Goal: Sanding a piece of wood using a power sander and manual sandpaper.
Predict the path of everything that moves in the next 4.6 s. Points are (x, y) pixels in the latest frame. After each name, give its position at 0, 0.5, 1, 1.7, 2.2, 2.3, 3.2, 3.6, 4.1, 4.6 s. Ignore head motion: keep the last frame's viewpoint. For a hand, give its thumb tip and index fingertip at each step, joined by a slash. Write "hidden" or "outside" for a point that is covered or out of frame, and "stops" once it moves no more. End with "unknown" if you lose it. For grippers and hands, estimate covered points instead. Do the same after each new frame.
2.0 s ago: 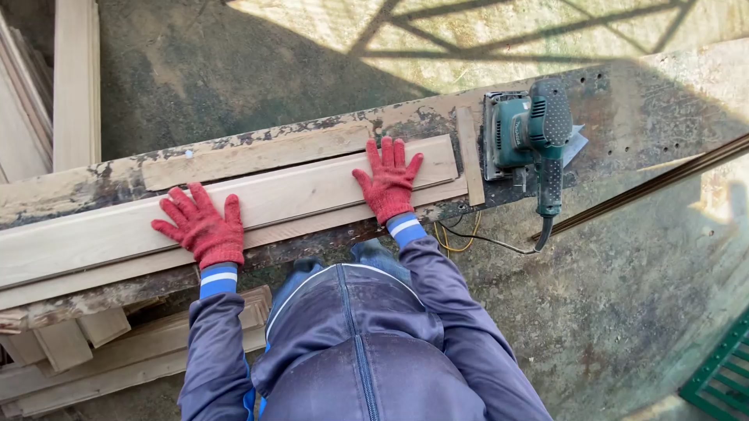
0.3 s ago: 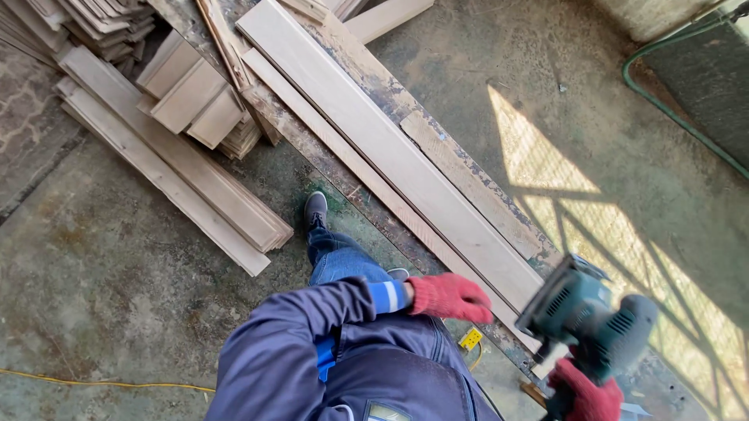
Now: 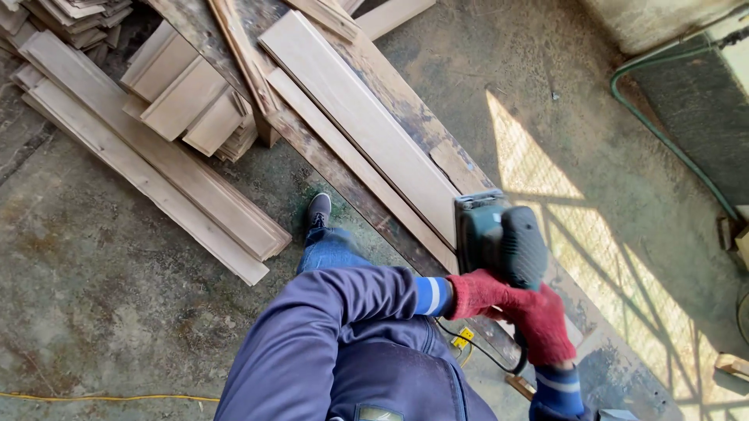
teal power sander: (501, 243) (436, 196) (422, 181) (371, 110) (335, 101) (339, 93) (356, 101) (412, 153) (474, 203) (449, 196)
left hand: (530, 301)/(527, 302) (498, 236)/(490, 243) (459, 214)/(478, 226) (432, 139)/(415, 144) (401, 122)/(390, 132) (401, 124)/(390, 127) (413, 136)/(403, 138) (459, 190)/(444, 196) (525, 248)/(495, 259) (500, 253)/(471, 245)
right hand: (506, 295)/(508, 291) (451, 241)/(462, 225) (443, 220)/(449, 211) (392, 146)/(398, 149) (373, 133)/(373, 132) (376, 128)/(377, 125) (383, 138)/(384, 138) (431, 192)/(434, 191) (474, 252)/(482, 247) (446, 240)/(459, 236)

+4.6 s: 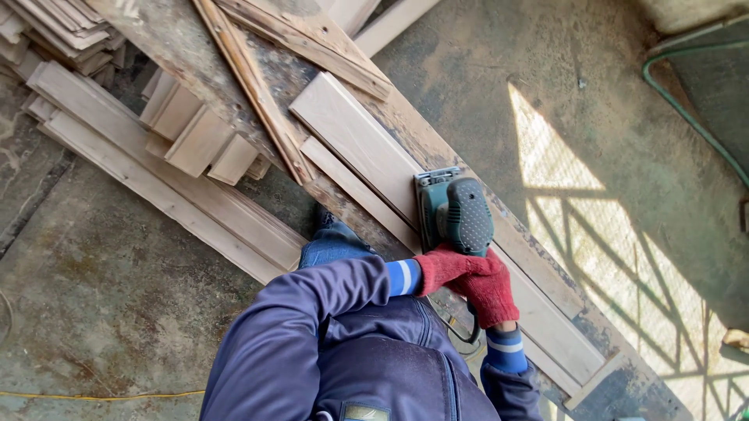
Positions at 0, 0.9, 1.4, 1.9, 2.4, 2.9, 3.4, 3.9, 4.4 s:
teal power sander: (456, 213) (336, 90) (376, 135) (473, 228) (548, 314) (493, 244) (410, 170) (305, 93) (352, 145)
left hand: (509, 273)/(478, 256) (403, 122)/(385, 121) (431, 166)/(413, 164) (521, 274)/(495, 257) (587, 386)/(553, 353) (544, 304)/(508, 276) (456, 207)/(440, 198) (360, 122)/(357, 124) (413, 174)/(396, 167)
right hand: (453, 260)/(467, 252) (351, 137)/(365, 133) (388, 178)/(397, 177) (474, 282)/(480, 274) (519, 351)/(527, 340) (483, 289)/(496, 278) (416, 219)/(426, 215) (327, 147)/(344, 151) (367, 193)/(383, 189)

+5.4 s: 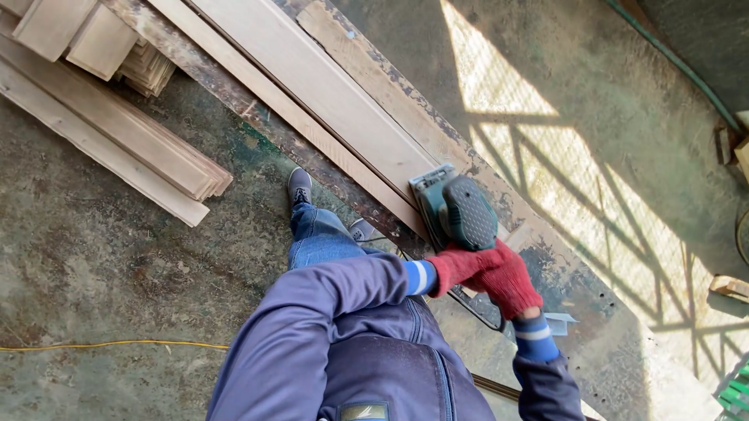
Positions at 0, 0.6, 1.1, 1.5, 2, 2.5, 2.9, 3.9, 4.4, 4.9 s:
teal power sander: (456, 210) (444, 193) (406, 176) (482, 227) (490, 219) (410, 181) (486, 224) (418, 178) (321, 78) outside
left hand: (498, 254)/(493, 260) (493, 238)/(488, 238) (505, 252)/(486, 253) (543, 277)/(514, 267) (549, 258)/(517, 261) (458, 222)/(447, 222) (531, 269)/(512, 262) (463, 210)/(460, 225) (363, 105)/(361, 131) outside/(229, 2)
right hand: (469, 265)/(480, 252) (471, 236)/(464, 227) (431, 225)/(435, 220) (499, 271)/(496, 261) (499, 265)/(502, 258) (440, 222)/(439, 206) (504, 264)/(501, 259) (433, 223)/(438, 210) (323, 124)/(334, 119) (192, 0)/(224, 7)

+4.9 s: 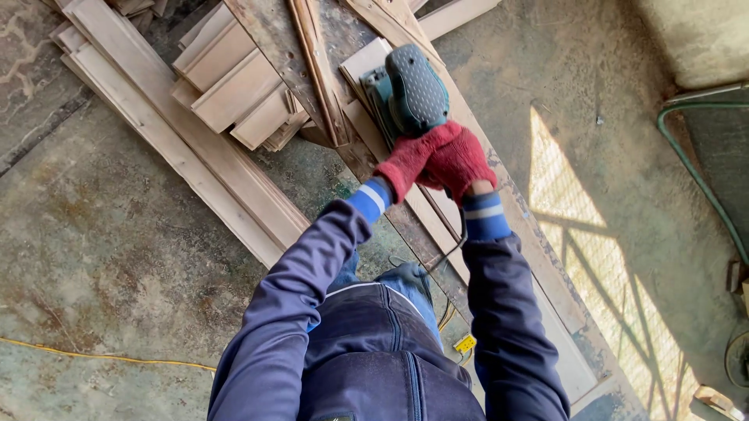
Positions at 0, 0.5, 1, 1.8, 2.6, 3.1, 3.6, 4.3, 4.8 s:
teal power sander: (406, 91) (386, 70) (461, 155) (544, 330) outside stops
left hand: (459, 125)/(437, 133) (440, 104)/(423, 114) (504, 201)/(482, 199) (601, 411)/(563, 379) outside (535, 385)/(528, 393) (351, 302)/(341, 306) (384, 313)/(374, 312) (412, 241)/(413, 249)
right hand: (422, 139)/(436, 139) (399, 129)/(415, 126) (470, 210)/(480, 207) (554, 386)/(552, 378) outside outside outside outside outside

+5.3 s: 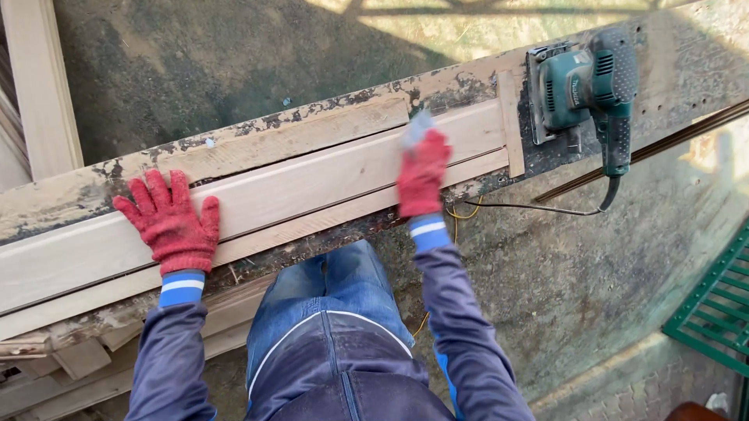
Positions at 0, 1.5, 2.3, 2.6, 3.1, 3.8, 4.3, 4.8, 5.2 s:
folded blue-grey sandpaper: (418, 129) (347, 180) (495, 123) (456, 149) (405, 160) (385, 144) (125, 253) (234, 230) (202, 238)
left hand: (215, 196)/(174, 166) (209, 191)/(173, 164) (206, 191)/(170, 163) (204, 191)/(169, 164) (204, 196)/(164, 172) (67, 269)/outside (14, 319)/outside outside (2, 321)/outside
right hand: (405, 148)/(413, 132) (347, 183)/(359, 150) (466, 131)/(482, 111) (435, 161)/(452, 138) (399, 177)/(392, 154) (327, 186)/(324, 160) (60, 308)/(29, 284) (128, 298)/(121, 278) (106, 302)/(102, 295)

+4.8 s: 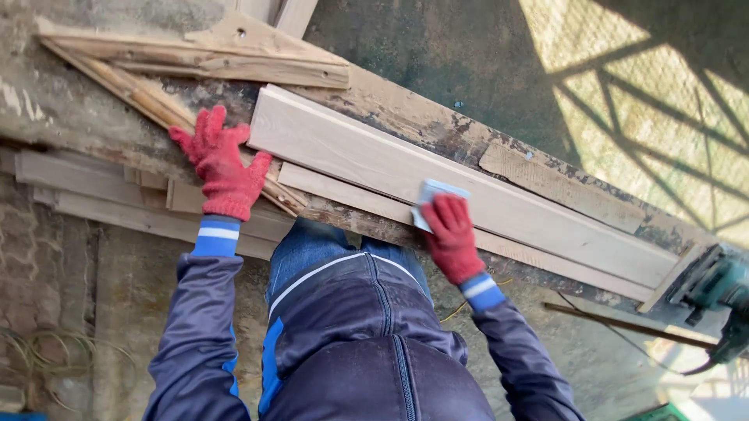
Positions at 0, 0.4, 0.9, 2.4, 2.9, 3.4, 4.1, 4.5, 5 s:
folded blue-grey sandpaper: (440, 202) (394, 191) (267, 152) (306, 132) (295, 109) (314, 139) (335, 167) (300, 151) (432, 173)
left hand: (265, 157)/(248, 133) (266, 159)/(247, 134) (256, 156)/(261, 140) (265, 155)/(255, 148) (266, 148)/(258, 147) (263, 149)/(254, 142) (264, 151)/(256, 146) (262, 152)/(258, 141) (308, 154)/(259, 103)
right hand: (418, 229)/(421, 209) (387, 215)/(388, 208) (267, 173)/(275, 166) (293, 162)/(288, 137) (285, 152)/(283, 119) (299, 183)/(297, 151) (319, 188)/(323, 178) (295, 173)/(295, 166) (426, 184)/(431, 183)

